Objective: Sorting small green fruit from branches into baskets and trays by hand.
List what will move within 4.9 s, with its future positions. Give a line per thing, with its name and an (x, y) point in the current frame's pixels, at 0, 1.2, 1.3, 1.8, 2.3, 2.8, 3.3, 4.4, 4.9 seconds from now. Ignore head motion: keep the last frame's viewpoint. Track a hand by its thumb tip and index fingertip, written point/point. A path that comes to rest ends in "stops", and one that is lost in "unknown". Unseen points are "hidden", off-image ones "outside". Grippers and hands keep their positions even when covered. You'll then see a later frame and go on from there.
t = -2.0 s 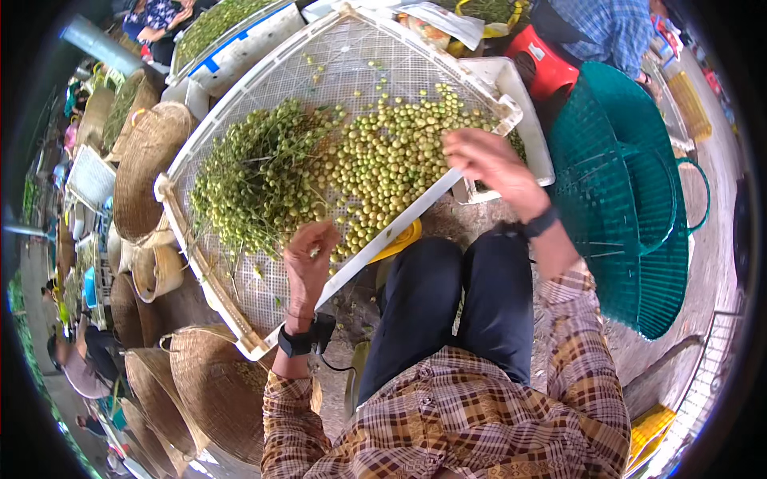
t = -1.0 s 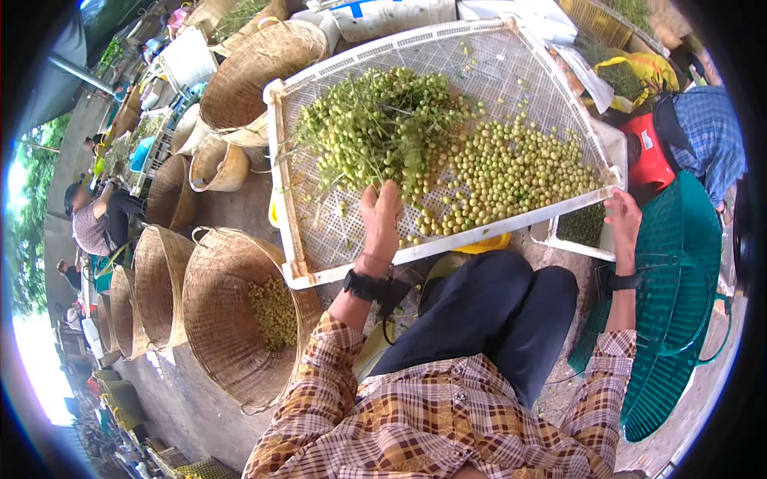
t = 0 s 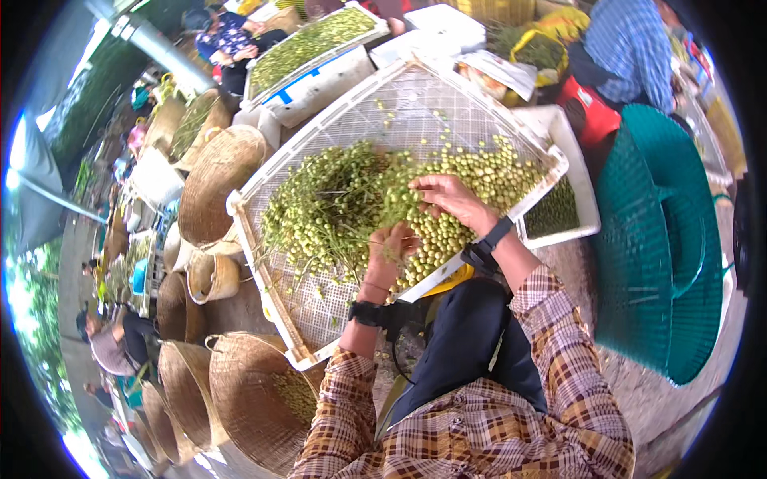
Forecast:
long green fruit branch: (395, 206) (338, 187) (340, 187) (393, 194) (398, 196) (395, 210) (417, 217) (400, 227) (396, 212)
left hand: (402, 218)/(411, 222) (325, 208)/(345, 211) (325, 210)/(345, 212) (367, 217)/(388, 217) (385, 220)/(399, 222) (384, 228)/(404, 231) (408, 238)/(419, 239) (382, 244)/(393, 247) (384, 236)/(383, 237)
right hand: (423, 192)/(415, 186) (403, 181)/(397, 174) (401, 171)/(390, 162) (431, 167)/(419, 160) (475, 174)/(465, 178) (452, 165)/(445, 171) (438, 207)/(415, 186) (448, 175)/(439, 196) (420, 195)/(408, 187)

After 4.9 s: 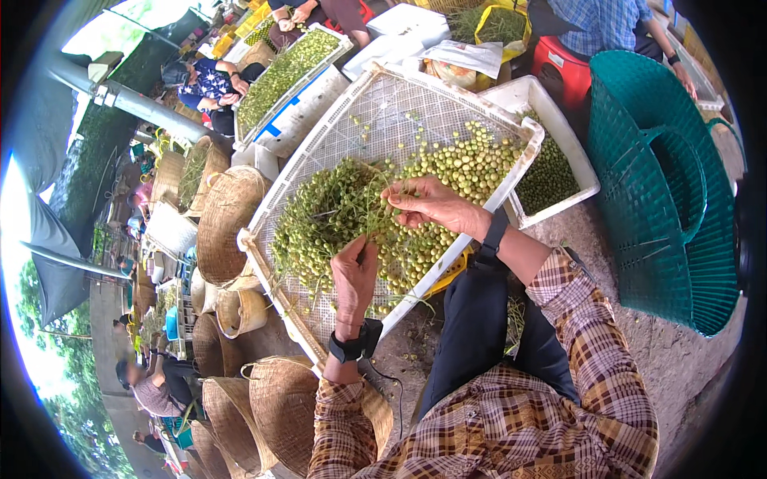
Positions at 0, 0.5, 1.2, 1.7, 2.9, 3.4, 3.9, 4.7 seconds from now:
long green fruit branch: (376, 222) (382, 219) (367, 215) (364, 213) (368, 209) (354, 209) (388, 216) (379, 219)
left hand: (370, 245)/(371, 246) (373, 240)/(366, 250) (365, 235)/(361, 248) (357, 235)/(356, 244) (358, 233)/(369, 229) (348, 227)/(364, 225) (384, 238)/(396, 239) (369, 237)/(393, 244)
right hand: (393, 201)/(383, 196) (408, 208)/(406, 210) (406, 205)/(399, 208) (408, 195)/(403, 193) (422, 162)/(417, 166) (401, 199)/(395, 226) (407, 187)/(417, 193) (401, 195)/(395, 201)

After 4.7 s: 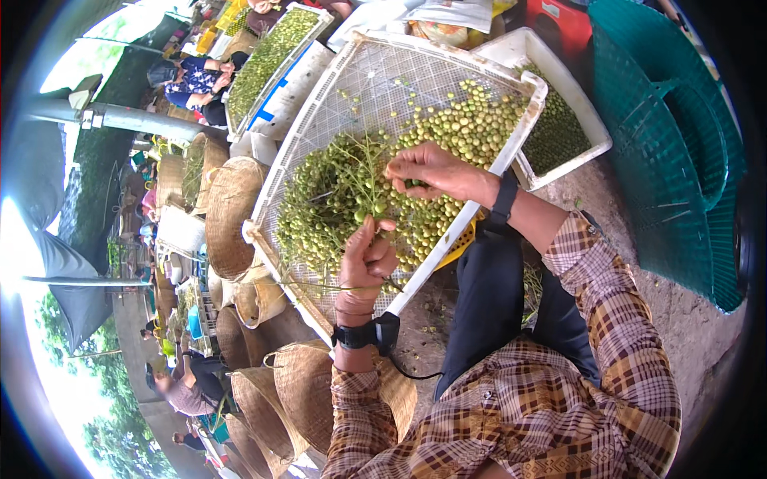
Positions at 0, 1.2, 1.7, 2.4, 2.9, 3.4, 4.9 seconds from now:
long green fruit branch: (370, 201) (385, 187) (366, 201) (393, 209) (402, 227) (494, 229) (416, 268)
handful of small green fruit: (413, 183) hidden hidden (428, 223) (445, 248) (552, 274) (448, 277)
left hand: (362, 222)/(388, 226) (377, 212)/(388, 222) (350, 224)/(366, 219) (385, 227)/(409, 235) (401, 258)/(411, 275) (500, 237)/(500, 246) (407, 275)/(392, 253)
right hand: (391, 173)/(386, 179) (397, 192)/(391, 194) (377, 196)/(360, 201) (406, 234)/(401, 233) (419, 261)/(411, 258) (541, 253)/(532, 254) (423, 291)/(421, 284)

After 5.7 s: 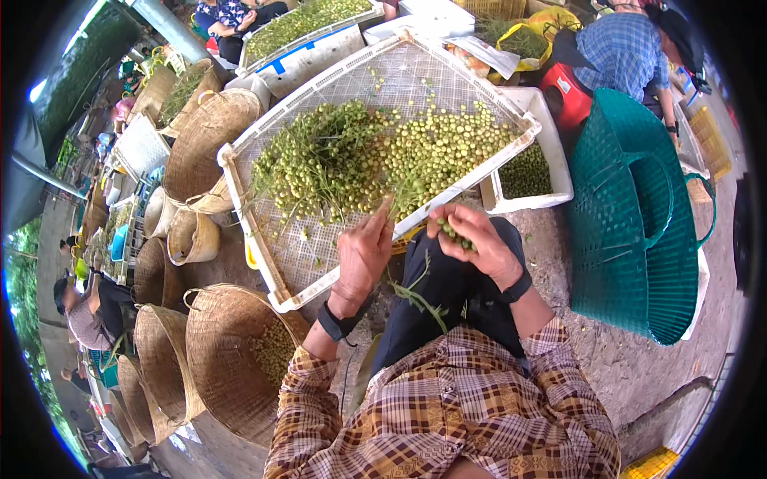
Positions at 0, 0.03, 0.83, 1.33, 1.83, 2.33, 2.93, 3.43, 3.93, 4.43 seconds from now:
long green fruit branch: (400, 210) (400, 209) (405, 216) (362, 228) (329, 266) (384, 263) (391, 264) stops
small green fruit sprig: hidden hidden hidden hidden hidden hidden (386, 162) (375, 140) (381, 134) (353, 134)
handful of small green fruit: (454, 234) (454, 230) (460, 223) (530, 204) hidden hidden hidden hidden hidden hidden
left hand: (390, 219)/(389, 198) (392, 221)/(392, 203) (387, 224)/(402, 229) (358, 236)/(366, 236) (331, 284)/(337, 286) (372, 291)/(364, 255) (394, 167)/(390, 172) (364, 133)/(370, 127) (359, 131)/(362, 127) (331, 134)/(335, 126)
right hand: (449, 221)/(434, 219) (450, 216)/(435, 211) (440, 230)/(436, 239) (535, 188)/(524, 184) (531, 160)/(536, 159) (427, 146)/(426, 144) (434, 122)/(434, 124) (421, 113)/(410, 131) (398, 146)/(402, 144) (414, 119)/(399, 138)

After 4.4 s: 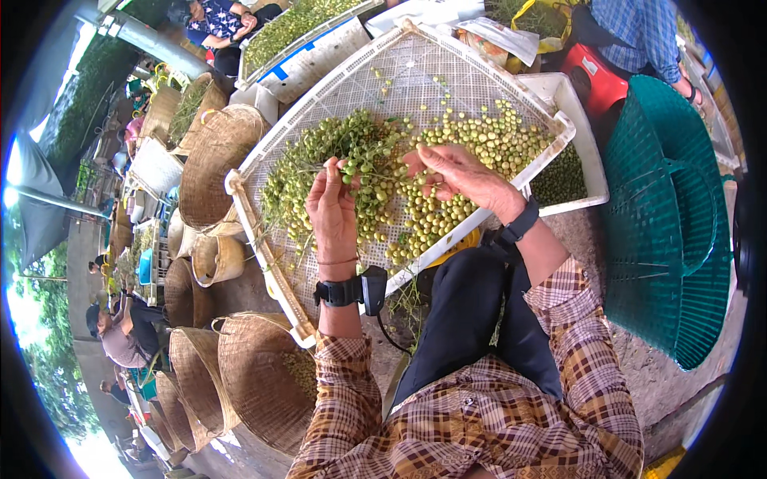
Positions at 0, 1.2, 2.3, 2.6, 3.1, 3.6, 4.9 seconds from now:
small green fruit sprig: (357, 165) (363, 169) (355, 166) (380, 164) (396, 176) (417, 160) (415, 166)
left hand: (331, 170)/(335, 158) (341, 179)/(340, 166) (333, 170)/(337, 161) (374, 169)/(379, 166) (394, 172)/(394, 169) (405, 166)/(403, 173) (411, 160)/(415, 158)
right hand: (426, 147)/(411, 164) (424, 141)/(420, 137) (418, 169)/(414, 166) (402, 180)/(405, 142) (407, 181)/(402, 172) (438, 158)/(430, 150) (428, 168)/(420, 164)

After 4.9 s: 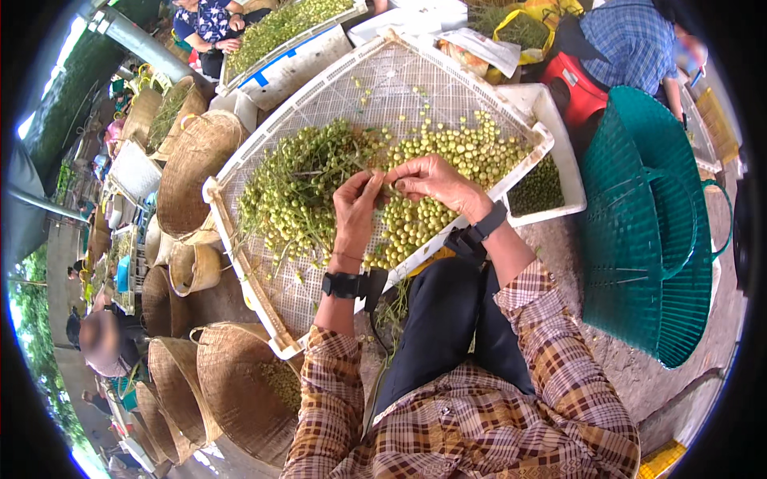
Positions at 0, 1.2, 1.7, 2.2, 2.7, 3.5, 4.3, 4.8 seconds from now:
small green fruit sprig: (383, 182) (400, 163) (387, 168) (387, 160) (336, 203) (343, 198) (313, 201) (321, 199)
left hand: (379, 177)/(384, 175) (385, 173)/(382, 176) (362, 176)/(369, 188) (361, 161)/(367, 171) (324, 192)/(334, 186) (325, 181)/(332, 171) (290, 189)/(290, 175) (301, 185)/(298, 172)
right hand: (397, 184)/(388, 180) (421, 161)/(411, 155) (420, 169)/(411, 164) (417, 176)/(407, 160) (376, 206)/(370, 206) (380, 180)/(368, 213) (395, 172)/(386, 177) (371, 218)/(374, 225)

